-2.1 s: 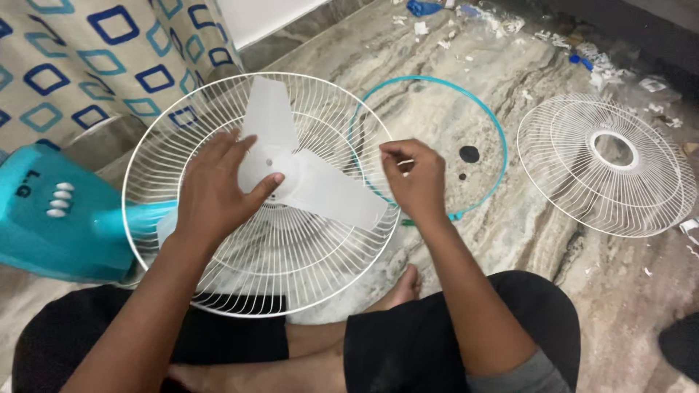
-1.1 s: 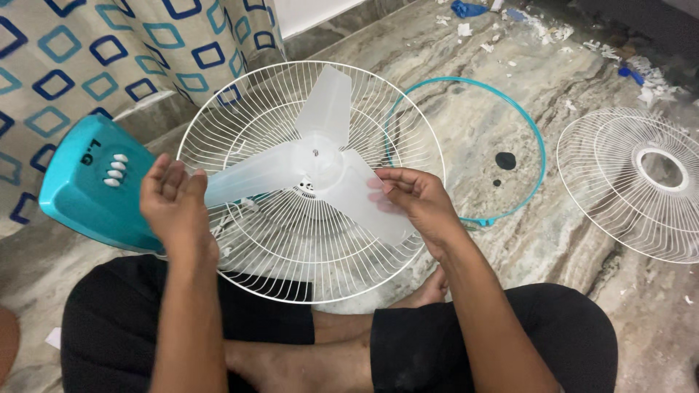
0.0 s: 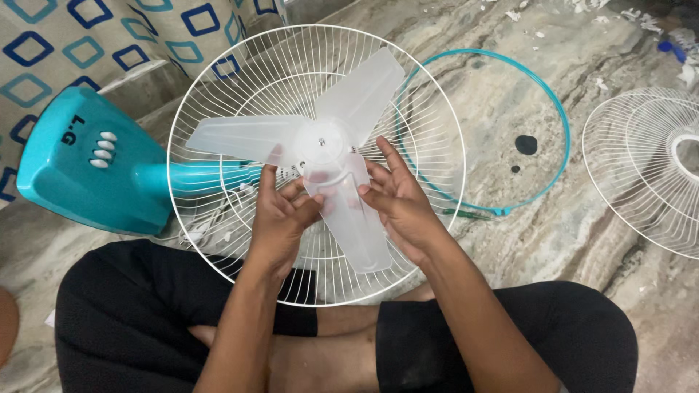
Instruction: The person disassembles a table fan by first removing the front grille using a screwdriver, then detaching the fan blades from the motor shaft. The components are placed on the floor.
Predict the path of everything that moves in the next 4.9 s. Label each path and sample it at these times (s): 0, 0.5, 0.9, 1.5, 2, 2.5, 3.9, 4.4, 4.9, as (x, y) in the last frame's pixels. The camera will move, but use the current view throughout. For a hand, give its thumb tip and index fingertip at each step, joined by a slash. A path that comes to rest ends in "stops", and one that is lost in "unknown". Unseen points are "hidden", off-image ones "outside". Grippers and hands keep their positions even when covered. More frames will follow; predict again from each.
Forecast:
translucent white three-blade fan propeller: (322, 146) (322, 146) (326, 149) (323, 151) (323, 151) (322, 154) (328, 167) (330, 169) (335, 156)
teal table fan body with white rear grille: (251, 175) (251, 175) (255, 176) (252, 176) (252, 175) (252, 179) (257, 176) (257, 179) (264, 170)
left hand: (323, 199)/(280, 150) (324, 200)/(281, 147) (305, 175)/(297, 153) (272, 160)/(309, 149) (274, 159)/(314, 154) (278, 157)/(318, 154) (296, 162)/(324, 164) (318, 215)/(320, 168) (315, 192)/(324, 166)
right hand: (360, 190)/(384, 136) (356, 203)/(371, 133) (359, 192)/(374, 138) (354, 183)/(366, 138) (354, 186)/(362, 138) (348, 178)/(363, 140) (345, 175)/(348, 155) (346, 176)/(356, 147) (337, 172)/(345, 147)

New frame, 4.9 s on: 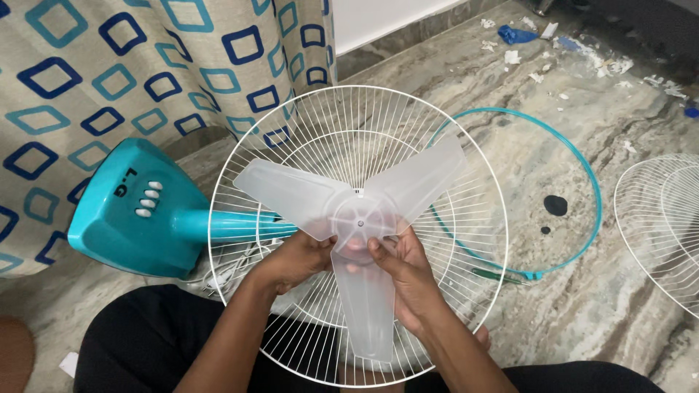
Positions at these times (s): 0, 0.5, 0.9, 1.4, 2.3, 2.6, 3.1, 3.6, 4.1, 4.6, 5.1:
teal table fan body with white rear grille: (288, 227) (283, 231) (291, 233) (287, 242) (285, 243) (282, 243) (283, 244) (282, 243) (286, 247) (283, 251) (287, 244)
left hand: (339, 256)/(348, 228) (343, 250)/(350, 233) (359, 237)/(367, 236) (283, 230)/(289, 226) (349, 191)/(342, 216) (346, 193)/(341, 215) (354, 199)/(339, 226) (354, 204)/(338, 231) (346, 183)/(349, 210) (334, 201)/(348, 159) (334, 234)/(341, 185)
right hand: (365, 245)/(372, 215) (365, 253)/(368, 225) (378, 234)/(378, 219) (382, 237)/(390, 215) (394, 225)/(386, 247) (392, 227)/(389, 248) (394, 224)/(393, 241) (393, 223)/(393, 242) (361, 268)/(385, 197) (356, 263)/(372, 202) (373, 260)/(357, 204)

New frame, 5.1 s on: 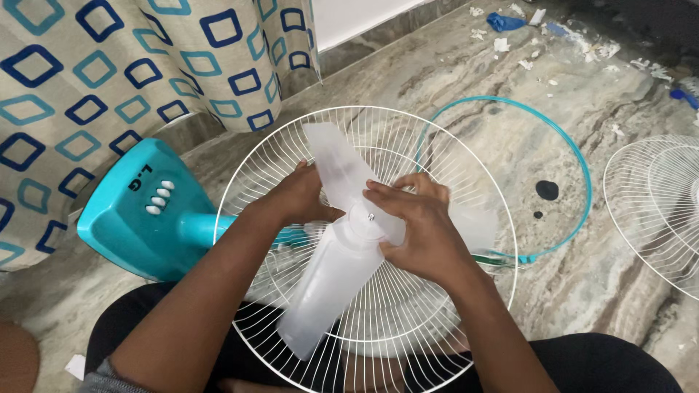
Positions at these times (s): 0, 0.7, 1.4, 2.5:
teal table fan body with white rear grille: (293, 234) (296, 235) (305, 235) (310, 239)
left hand: (340, 224)/(345, 175) (354, 234)/(354, 173) (347, 212)/(345, 195) (369, 236)/(358, 188)
right hand: (380, 247)/(364, 192) (394, 239)/(399, 184) (382, 252)/(358, 184) (403, 250)/(365, 190)

